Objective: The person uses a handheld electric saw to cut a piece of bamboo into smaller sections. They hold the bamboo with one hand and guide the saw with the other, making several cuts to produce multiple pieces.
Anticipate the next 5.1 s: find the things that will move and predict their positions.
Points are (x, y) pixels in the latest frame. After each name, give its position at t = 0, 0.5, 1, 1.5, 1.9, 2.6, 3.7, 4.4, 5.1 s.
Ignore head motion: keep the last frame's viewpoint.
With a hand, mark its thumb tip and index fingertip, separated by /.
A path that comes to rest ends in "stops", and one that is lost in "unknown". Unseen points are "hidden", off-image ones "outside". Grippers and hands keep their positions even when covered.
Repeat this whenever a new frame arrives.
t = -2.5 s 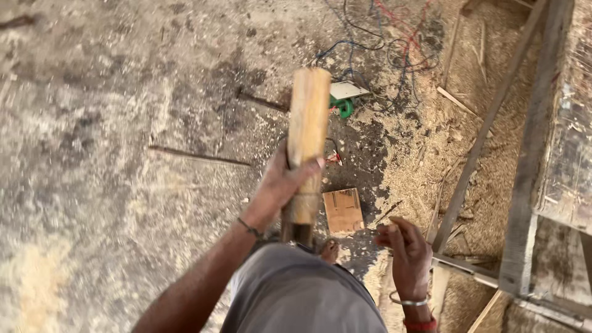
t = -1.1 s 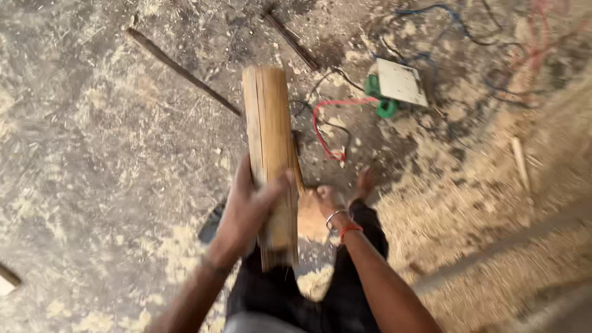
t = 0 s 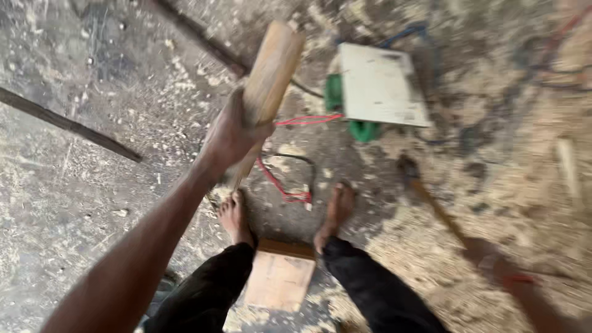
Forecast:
bamboo piece: (260, 102) (217, 89) (197, 114) (212, 132) (237, 142) (195, 134) (169, 121) (189, 133) (122, 161)
green electric saw with white plate: (375, 91) (375, 91) (375, 91) (375, 91) (375, 91) (374, 90) (244, 121) (248, 128) (248, 120)
axe with wooden handle: (435, 207) (424, 212) stops
red and black power cord: (268, 170) (268, 170) (249, 162) (288, 172) (394, 175) (270, 266) stops
left hand: (275, 126)/(247, 84) (253, 73)/(229, 34) (232, 78)/(203, 32) (233, 93)/(226, 56) (248, 97)/(251, 62) (235, 88)/(217, 50) (183, 98)/(171, 71) (209, 104)/(190, 94) (238, 147)/(240, 122)
right hand: (453, 244)/(465, 239) (327, 162)/(322, 147) (262, 116)/(226, 98) (322, 141)/(309, 131) (390, 144)/(395, 142) (360, 87)/(364, 81) (243, 150)/(257, 149) (291, 138)/(288, 149) (289, 133)/(300, 142)

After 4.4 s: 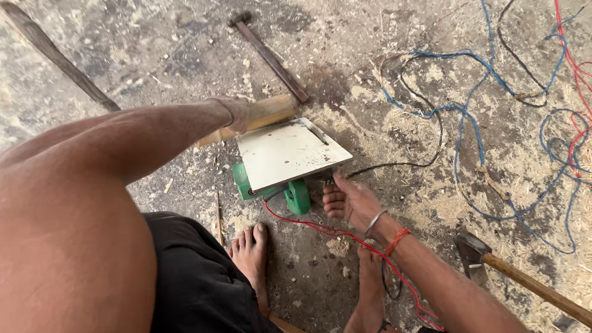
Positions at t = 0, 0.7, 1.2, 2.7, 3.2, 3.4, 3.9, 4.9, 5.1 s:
bamboo piece: (252, 117) (204, 63) stops
left hand: (256, 132)/(239, 121) (277, 176)/(284, 153) (274, 175)/(287, 147) (270, 179)/(285, 145) (272, 180)/(282, 145) (270, 181)/(284, 145) (271, 180)/(284, 145) stops
right hand: (337, 176)/(329, 192) (329, 180)/(337, 195) (328, 170)/(325, 185) (324, 172)/(322, 179) (334, 165)/(326, 183) (329, 170)/(329, 182) (339, 167)/(331, 165) (335, 169)/(325, 181) (330, 173)/(324, 187)

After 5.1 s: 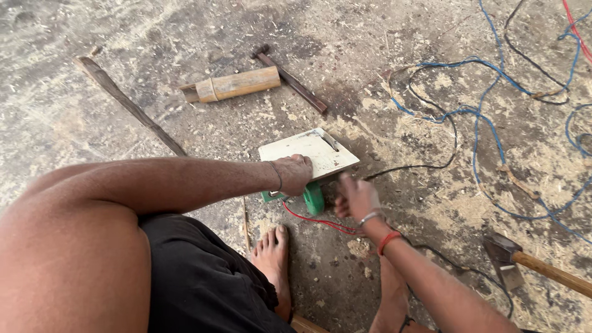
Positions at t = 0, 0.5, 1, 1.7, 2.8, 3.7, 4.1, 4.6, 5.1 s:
bamboo piece: (232, 85) (232, 85) (232, 85) (232, 85) (232, 85) (239, 87) (240, 95) (241, 105) (229, 122)
green electric saw with white plate: (306, 164) (306, 164) (304, 161) (303, 162) (309, 160) (309, 183) (304, 196) (299, 173) (287, 181)
left hand: (295, 186)/(303, 156) (300, 190)/(301, 160) (297, 201)/(295, 164) (301, 194)/(291, 178) (295, 184)/(299, 161) (227, 93)/(232, 73) (232, 108)/(233, 85) (241, 119)/(233, 110) (229, 133)/(220, 131)
right hand: (346, 177)/(342, 192) (344, 183)/(358, 185) (344, 172)/(336, 189) (337, 171)/(343, 185) (346, 166)/(338, 184) (312, 230)/(317, 221) (306, 237)/(317, 224) (305, 219)/(302, 207) (292, 226)/(288, 213)

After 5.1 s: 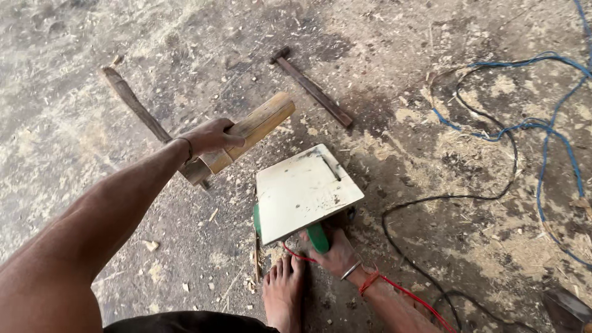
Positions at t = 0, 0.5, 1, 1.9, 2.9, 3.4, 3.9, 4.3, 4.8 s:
bamboo piece: (240, 136) (237, 143) (231, 144) (229, 129) (214, 165) (208, 149) (221, 150) (223, 148) (218, 148)
green electric saw with white plate: (305, 196) (295, 192) (300, 183) (259, 182) (271, 188) (257, 183) stops
left hand: (243, 144)/(235, 141) (241, 152)/(237, 147) (239, 151)/(233, 141) (242, 138)/(236, 127) (229, 168)/(219, 159) (216, 159)/(209, 143) (232, 159)/(223, 145) (240, 168)/(223, 136) (240, 164)/(217, 140)
right hand: (308, 247)/(305, 231) (308, 243)/(303, 236) (301, 221)/(310, 219) (254, 220)/(253, 214) (285, 231)/(279, 221) (270, 228)/(261, 219) (261, 227)/(262, 209) (260, 223)/(265, 205) (256, 220)/(262, 206)

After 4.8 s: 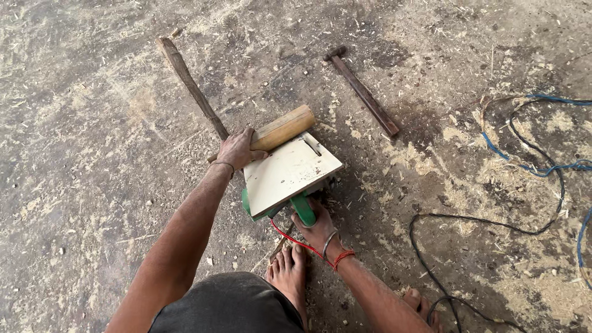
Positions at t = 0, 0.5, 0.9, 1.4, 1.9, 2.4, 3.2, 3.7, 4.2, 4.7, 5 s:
left hand: (278, 156)/(260, 128) (278, 155)/(260, 127) (279, 154)/(261, 129) (279, 155)/(262, 134) (278, 157)/(263, 139) (279, 157)/(264, 138) (280, 157)/(268, 137) (280, 159)/(268, 138) (283, 158)/(268, 134) stops

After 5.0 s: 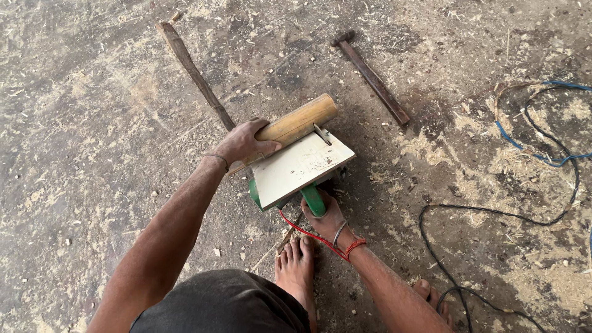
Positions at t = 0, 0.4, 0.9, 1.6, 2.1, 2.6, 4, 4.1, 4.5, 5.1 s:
left hand: (289, 146)/(277, 123) (296, 153)/(274, 124) (291, 150)/(274, 129) (292, 150)/(279, 118) (296, 157)/(276, 121) (295, 150)/(276, 120) stops

